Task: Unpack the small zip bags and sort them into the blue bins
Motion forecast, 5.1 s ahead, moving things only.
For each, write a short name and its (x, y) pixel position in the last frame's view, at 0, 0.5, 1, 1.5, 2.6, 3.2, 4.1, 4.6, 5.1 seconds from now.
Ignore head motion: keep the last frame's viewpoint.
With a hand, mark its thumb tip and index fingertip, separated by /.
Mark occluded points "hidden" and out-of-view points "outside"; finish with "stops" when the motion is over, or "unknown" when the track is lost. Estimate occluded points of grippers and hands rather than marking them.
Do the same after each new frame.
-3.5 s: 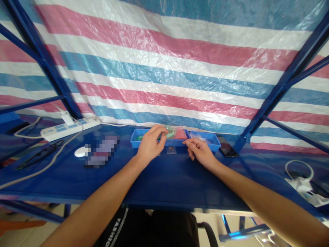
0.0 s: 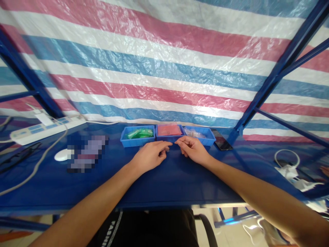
left hand: (164, 152)/(173, 145) (170, 149)/(174, 139) (169, 154)/(176, 141) (172, 154)/(178, 140) (172, 154)/(179, 145) (170, 149)/(171, 149) (172, 150)/(174, 149) (174, 154)/(176, 141) (171, 149)/(175, 145)
right hand: (178, 143)/(176, 145) (175, 149)/(175, 148) (174, 153)/(173, 152) (176, 147)/(178, 144) (178, 144)/(178, 149) (176, 147)/(173, 146) (176, 147)/(176, 147) (176, 146)/(179, 150) (178, 143)/(178, 151)

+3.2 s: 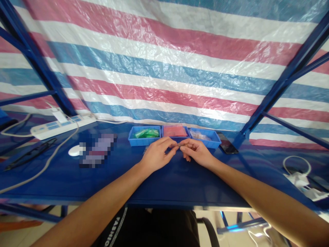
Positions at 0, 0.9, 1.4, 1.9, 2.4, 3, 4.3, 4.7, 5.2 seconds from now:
left hand: (177, 149)/(177, 149) (178, 150)/(180, 149) (179, 154)/(182, 141) (177, 149)/(181, 145) (177, 148)/(180, 141) (176, 147)/(179, 145) (165, 149)/(165, 148) (163, 145)/(160, 147) (170, 154)/(160, 158)
right hand: (182, 147)/(179, 146) (182, 147)/(182, 147) (182, 146)/(184, 150) (184, 143)/(183, 151) (181, 148)/(182, 150) (181, 148)/(180, 144) (193, 133)/(188, 143) stops

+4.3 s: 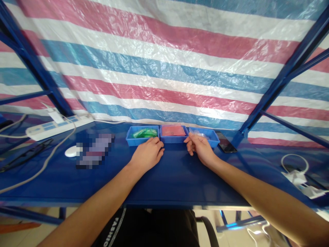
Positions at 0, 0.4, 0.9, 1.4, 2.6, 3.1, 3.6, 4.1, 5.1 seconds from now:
small clear zip bag: hidden hidden hidden (169, 158) (173, 152) (174, 152) (174, 152) (174, 151) (177, 148)
small clear zip bag: hidden hidden hidden (168, 159) (168, 154) (169, 154) stops
left hand: (163, 149)/(163, 148) (162, 145)/(159, 147) (168, 155)/(158, 158) (176, 166)/(177, 156) (174, 153)/(180, 149) (173, 154)/(183, 148) (173, 153)/(182, 147) (173, 154)/(182, 147) (174, 151)/(179, 145)
right hand: (191, 133)/(186, 142) (191, 133)/(186, 143) (190, 134)/(184, 144) (188, 135)/(184, 144) (177, 155)/(178, 154) stops

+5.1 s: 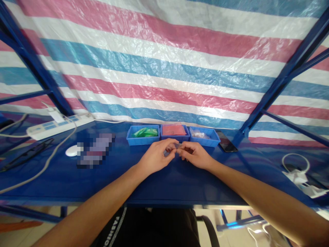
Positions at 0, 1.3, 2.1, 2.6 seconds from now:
small clear zip bag: (177, 148) (199, 124) hidden hidden
small clear zip bag: (170, 151) (163, 153) (166, 155) (168, 152)
left hand: (175, 151)/(179, 144) (162, 143)/(164, 142) (159, 148)/(166, 142) (175, 151)/(181, 146)
right hand: (178, 152)/(179, 155) (198, 129)/(192, 132) (193, 131)/(187, 139) (177, 155)/(177, 151)

